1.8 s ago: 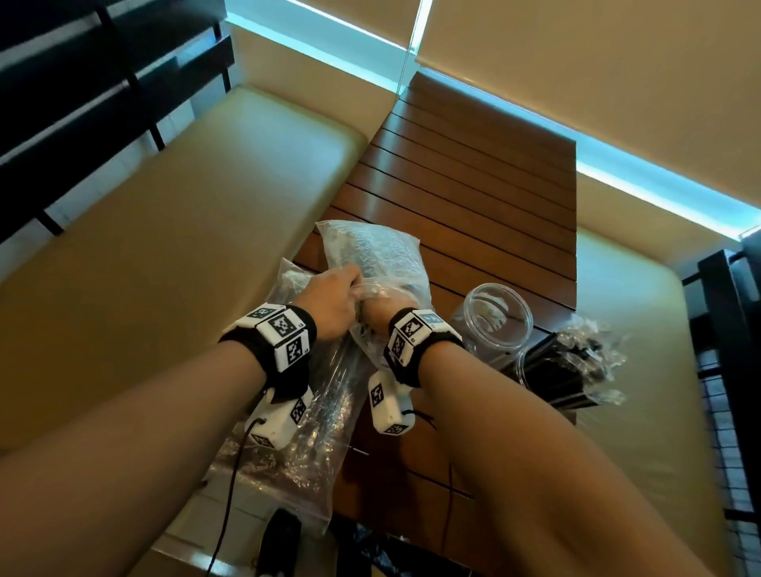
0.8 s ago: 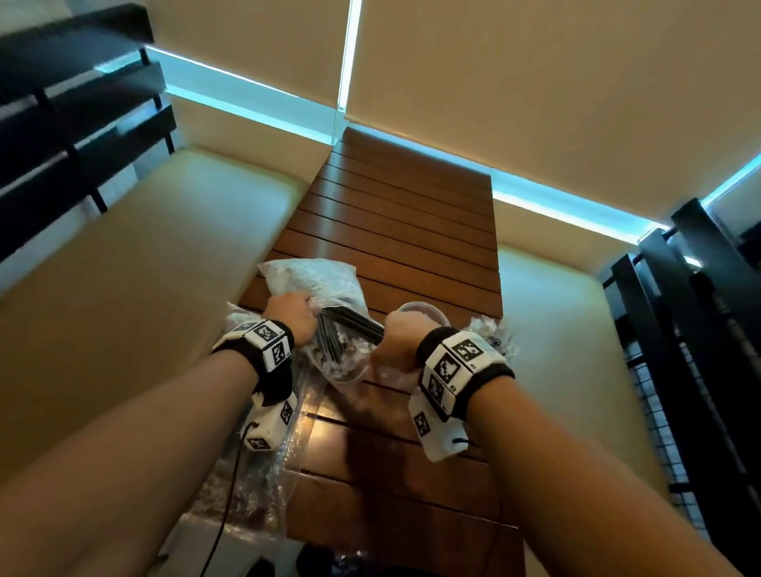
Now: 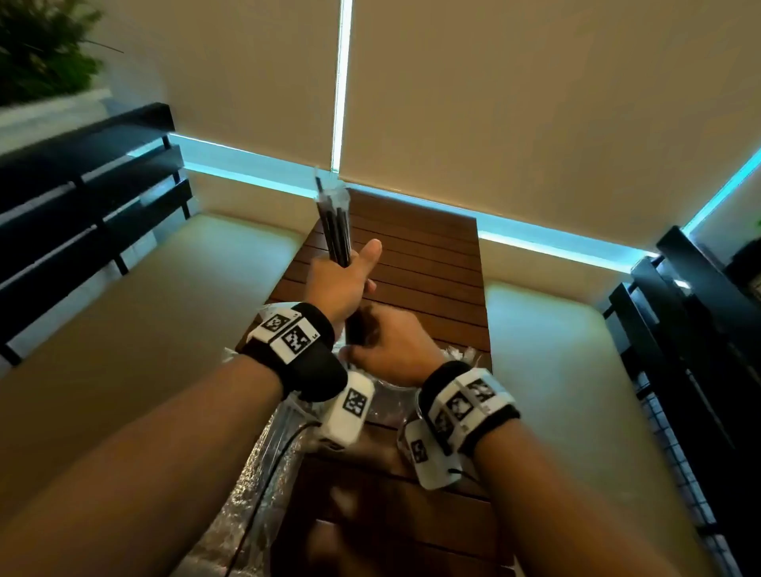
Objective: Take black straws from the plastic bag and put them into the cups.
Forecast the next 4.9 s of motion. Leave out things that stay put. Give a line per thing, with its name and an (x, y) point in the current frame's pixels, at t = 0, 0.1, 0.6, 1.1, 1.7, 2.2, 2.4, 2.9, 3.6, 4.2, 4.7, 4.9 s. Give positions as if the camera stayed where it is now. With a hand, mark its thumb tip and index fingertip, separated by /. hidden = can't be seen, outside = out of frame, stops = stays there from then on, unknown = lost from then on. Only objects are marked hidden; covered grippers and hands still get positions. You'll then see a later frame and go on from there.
small clear plastic straw bag: (276, 312) (276, 312) (276, 312) (276, 312) (276, 312) (276, 312) (276, 312) (276, 312) (327, 367) (298, 340) (277, 339) (277, 339)
bunch of wrapped black straws: (340, 252) (346, 249) (397, 281) (441, 307) (446, 363) (446, 366) hidden hidden hidden hidden hidden hidden
left hand: (377, 241)/(365, 266) (384, 253)/(363, 279) (413, 290)/(403, 302) (478, 306)/(456, 323) (476, 363)/(458, 368) (474, 377)/(458, 346) (493, 352)/(488, 295) (492, 399)/(478, 360) (344, 328)/(337, 324) (302, 371)/(309, 358) (285, 374)/(303, 366) (288, 376)/(306, 368)
right hand: (343, 345)/(354, 329) (390, 282)/(386, 267) (435, 237)/(412, 231) (417, 410)/(452, 353) (426, 408)/(448, 372) (427, 409)/(453, 372) (426, 408)/(453, 372) (429, 417)/(437, 393) (411, 349)/(419, 312) (303, 394)/(312, 384) (297, 401)/(305, 395) (299, 404)/(305, 401)

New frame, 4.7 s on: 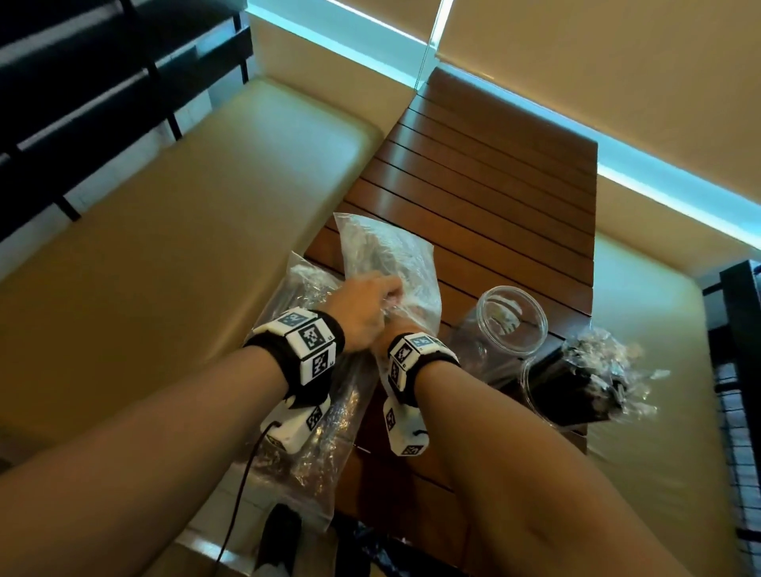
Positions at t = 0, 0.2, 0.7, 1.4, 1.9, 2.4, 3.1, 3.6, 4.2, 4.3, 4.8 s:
small clear plastic straw bag: (390, 268) (391, 269) (404, 269) (438, 291) (501, 323) stops
bunch of wrapped black straws: hidden hidden (400, 299) (474, 294) (555, 213) (587, 166) (623, 226) (638, 278) (603, 308) (646, 290) (558, 331)
left hand: (377, 306)/(399, 299) (381, 309)/(404, 304) (380, 282)/(398, 277) (405, 247)/(400, 253) (531, 277)/(530, 239) (631, 190)/(578, 218) (684, 241)/(624, 261) (696, 292)/(651, 308) (636, 340)/(611, 334) (673, 330)/(657, 317) (571, 364)/(578, 360)
right hand: (378, 334)/(384, 327) (382, 339)/(385, 335) (390, 308)/(399, 303) (502, 338)/(510, 341) (564, 301)/(570, 285) outside/(755, 152) (647, 323)/(666, 269) (547, 394)/(615, 357) (540, 395)/(592, 361) stops

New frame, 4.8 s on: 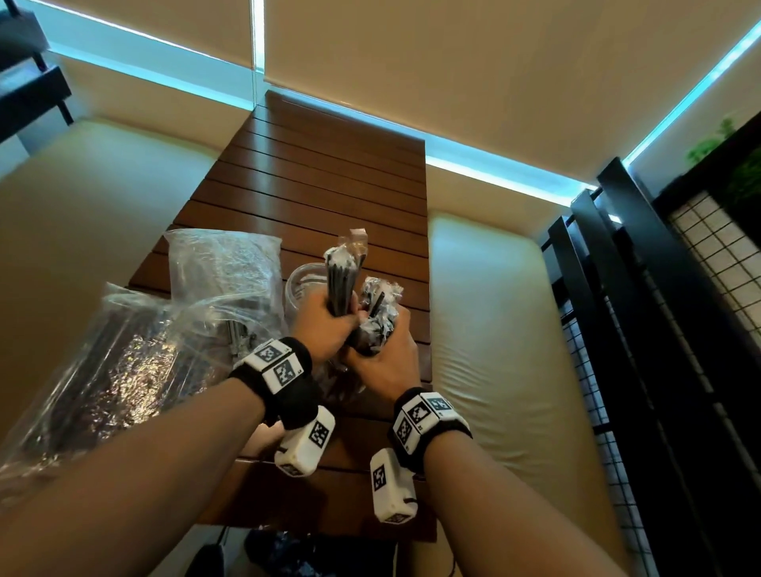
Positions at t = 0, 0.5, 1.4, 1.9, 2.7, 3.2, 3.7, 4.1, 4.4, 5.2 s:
small clear plastic straw bag: (226, 295) (226, 295) (226, 295) (210, 280) (189, 268) (190, 267) (186, 274) (193, 266) (198, 267) (218, 282)
bunch of wrapped black straws: hidden hidden hidden hidden hidden hidden hidden (217, 297) (233, 284) (240, 150)
left hand: (361, 317)/(357, 311) (426, 274)/(403, 212) (384, 260)/(373, 224) (199, 321)/(201, 286) (194, 314)/(226, 287) (182, 311)/(220, 285) (187, 306)/(220, 285) (187, 287)/(212, 264) (191, 259)/(198, 234) (282, 130)/(280, 166)
right hand: (343, 347)/(381, 308) (338, 340)/(376, 308) (340, 311)/(397, 250) (231, 356)/(236, 360) unknown

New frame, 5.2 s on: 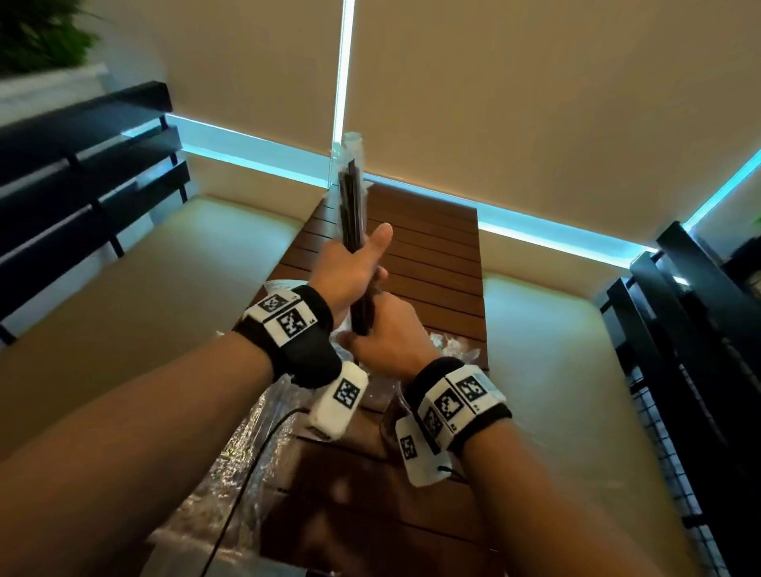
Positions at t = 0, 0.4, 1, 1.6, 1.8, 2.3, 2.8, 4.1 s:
small clear plastic straw bag: (283, 292) (283, 292) (283, 292) (283, 292) (283, 292) (283, 292) (283, 292) (271, 315)
bunch of wrapped black straws: (354, 238) (396, 271) (403, 284) (414, 346) (425, 343) hidden hidden hidden
left hand: (389, 225)/(381, 249) (416, 281)/(398, 292) (444, 277)/(422, 303) (442, 345)/(429, 367) (458, 355)/(433, 352) (458, 368)/(443, 335) (467, 380)/(445, 335) (297, 352)/(303, 352)
right hand: (340, 331)/(354, 318) (424, 179)/(391, 201) (402, 401)/(456, 335) (413, 387)/(451, 350) (412, 391)/(447, 350) (417, 390)/(447, 352) (422, 378)/(450, 347) (290, 376)/(298, 364)

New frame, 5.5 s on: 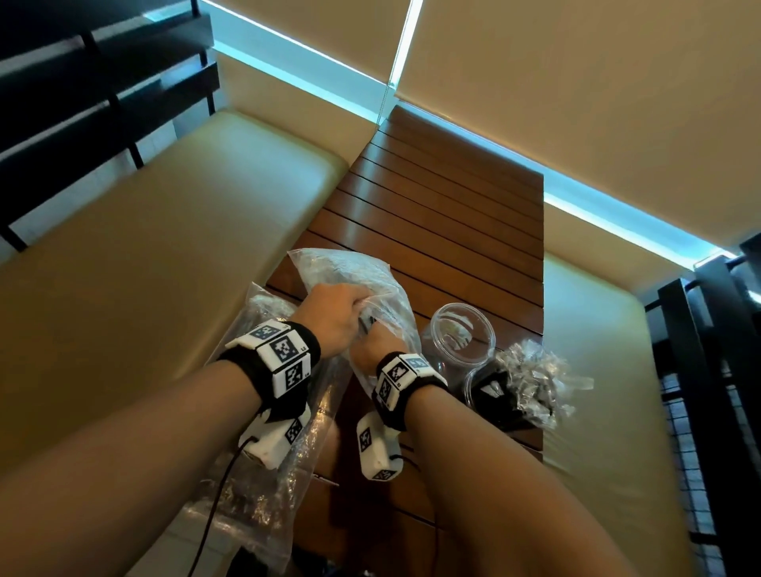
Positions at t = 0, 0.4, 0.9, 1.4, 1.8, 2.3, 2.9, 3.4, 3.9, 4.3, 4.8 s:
small clear plastic straw bag: (363, 292) (359, 299) (368, 282) (399, 319) stops
bunch of wrapped black straws: (366, 324) (369, 334) (433, 313) (501, 236) (542, 246) (506, 271) (541, 298) (528, 352) hidden hidden hidden
left hand: (362, 300)/(379, 295) (359, 308)/(377, 302) (351, 266)/(356, 259) (585, 257)/(550, 266) (547, 269)/(513, 287) (550, 291)/(514, 319) (596, 310)/(555, 336) (562, 375)/(521, 377) (586, 387)/(574, 336) (581, 397)/(564, 336) (594, 368)/(553, 295)
right hand: (357, 340)/(368, 334) (355, 346)/(368, 341) (463, 357)/(464, 347) (484, 327)/(492, 325) outside/(727, 181) (610, 322)/(624, 262) (483, 407)/(541, 376) (492, 411)/(544, 384) (488, 406)/(538, 383) (490, 401)/(524, 371) (520, 405)/(580, 348)

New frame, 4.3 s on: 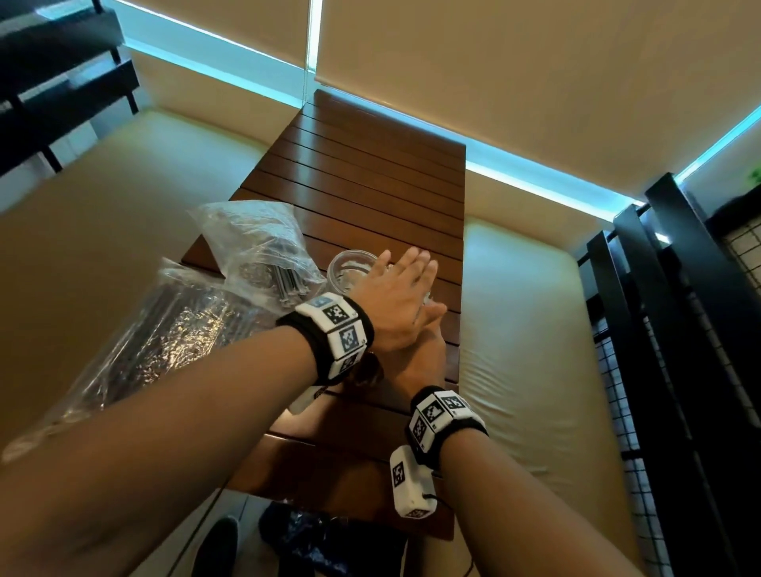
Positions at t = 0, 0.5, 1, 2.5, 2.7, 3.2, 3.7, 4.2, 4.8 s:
small clear plastic straw bag: (259, 250) (259, 250) (243, 242) (254, 200) (253, 195) (253, 224) stops
bunch of wrapped black straws: hidden hidden hidden (268, 241) (278, 239) (324, 180) (361, 148) (358, 189) (357, 207)
left hand: (439, 305)/(431, 260) (412, 262)/(402, 217) (235, 261)/(250, 259) (233, 224)/(238, 214) (237, 237)/(241, 236) (318, 209)/(332, 183) (403, 155)/(359, 184) (399, 186)/(380, 218) (400, 191)/(389, 225)
right hand: (375, 327)/(409, 300) (379, 314)/(441, 266) (268, 293)/(267, 305) (260, 263)/(273, 271) (280, 271)/(302, 280) (323, 234)/(338, 248) (449, 105)/(441, 77) (404, 217)/(443, 172) (357, 321)/(425, 288)

